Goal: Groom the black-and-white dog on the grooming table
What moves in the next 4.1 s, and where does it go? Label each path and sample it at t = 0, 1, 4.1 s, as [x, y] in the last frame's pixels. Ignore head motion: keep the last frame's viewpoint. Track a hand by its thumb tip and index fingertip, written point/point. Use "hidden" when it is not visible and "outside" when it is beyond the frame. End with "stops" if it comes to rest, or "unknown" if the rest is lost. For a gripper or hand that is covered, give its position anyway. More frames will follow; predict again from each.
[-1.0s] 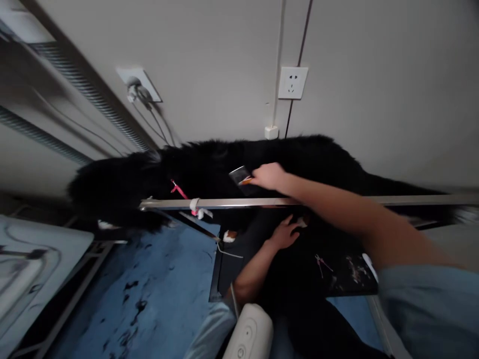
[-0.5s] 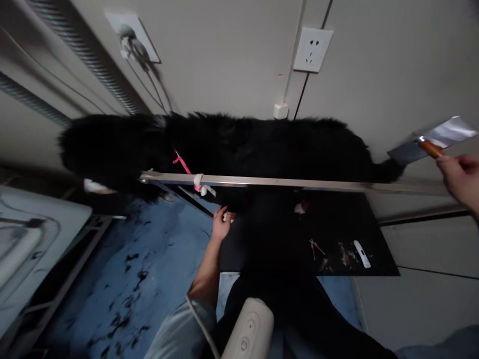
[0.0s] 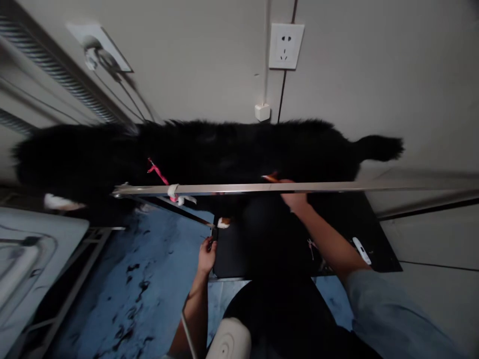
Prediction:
slicker brush with orange handle: [269, 178] hidden [264, 281]
left hand: [214, 241]/[213, 237] [234, 171]/[223, 159] [241, 212]/[246, 211]
right hand: [278, 186]/[279, 186] [281, 194]/[280, 195] [272, 276]/[277, 291]

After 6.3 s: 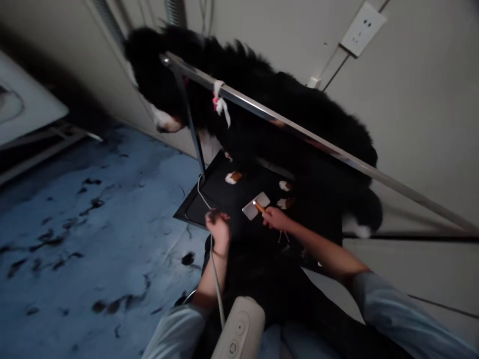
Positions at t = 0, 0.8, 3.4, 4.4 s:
slicker brush with orange handle: [256, 206] [306, 236] [276, 194] [261, 214]
left hand: [216, 210]/[217, 210] [308, 163]/[307, 159] unknown
right hand: [258, 210]/[263, 214] [310, 234]/[309, 243] [281, 188]/[279, 188] [266, 206]/[264, 209]

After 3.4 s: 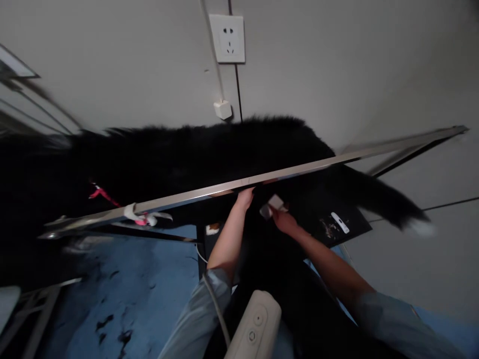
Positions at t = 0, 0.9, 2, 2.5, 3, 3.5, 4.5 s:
slicker brush with orange handle: [272, 206] [272, 230] [271, 219] stops
right hand: [273, 213]/[271, 211] [272, 232]/[272, 233] unknown

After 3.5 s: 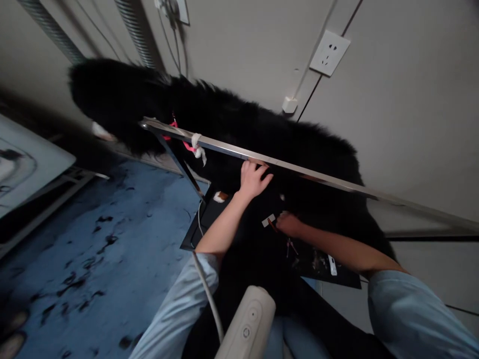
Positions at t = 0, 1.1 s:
left hand: [268, 177]/[266, 171] [218, 224]/[220, 222]
right hand: [281, 229]/[280, 231] [264, 188]/[260, 184]

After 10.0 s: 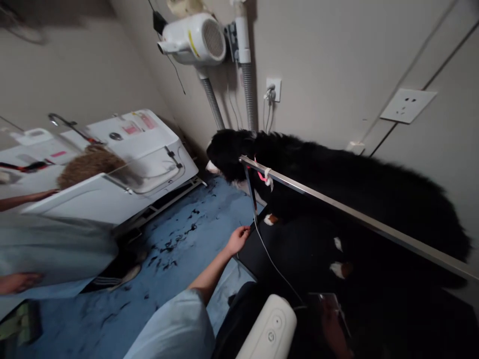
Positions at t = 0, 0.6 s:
slicker brush with orange handle: [323, 302] [234, 166]
left hand: [248, 230]/[251, 229] [212, 134]/[218, 133]
right hand: [303, 299]/[296, 290] [230, 175]/[234, 174]

